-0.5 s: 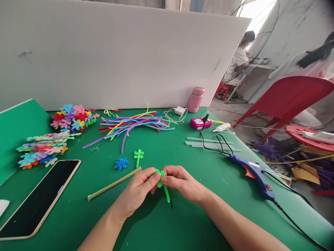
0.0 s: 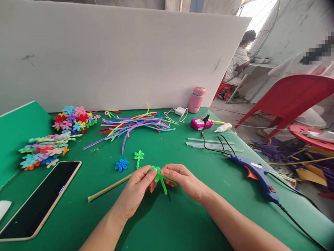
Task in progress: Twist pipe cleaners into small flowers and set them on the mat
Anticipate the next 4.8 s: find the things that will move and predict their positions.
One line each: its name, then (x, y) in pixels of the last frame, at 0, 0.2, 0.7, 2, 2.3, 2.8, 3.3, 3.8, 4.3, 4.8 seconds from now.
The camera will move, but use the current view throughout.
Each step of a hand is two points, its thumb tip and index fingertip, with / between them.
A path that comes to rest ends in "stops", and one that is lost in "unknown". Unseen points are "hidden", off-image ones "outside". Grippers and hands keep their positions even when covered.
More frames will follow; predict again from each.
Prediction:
green pipe cleaner flower: (160, 176) (159, 175) (158, 178) (158, 173) (156, 174) (143, 169) (146, 174) (149, 172) (143, 171) (146, 174)
left hand: (157, 170)/(155, 183) (156, 169)/(153, 181) (159, 173)/(154, 184) (159, 177)/(162, 186) (156, 180)/(159, 193) (145, 165)/(138, 174) (147, 171)/(143, 179) (148, 172)/(144, 185) (144, 167)/(138, 176) (148, 174)/(144, 184)
right hand: (161, 172)/(166, 183) (162, 177)/(162, 183) (162, 175)/(160, 178) (159, 168)/(164, 182) (155, 170)/(162, 183) (151, 176)/(151, 160) (149, 175)/(149, 182) (150, 172)/(156, 179) (152, 173)/(151, 162) (150, 176)/(153, 186)

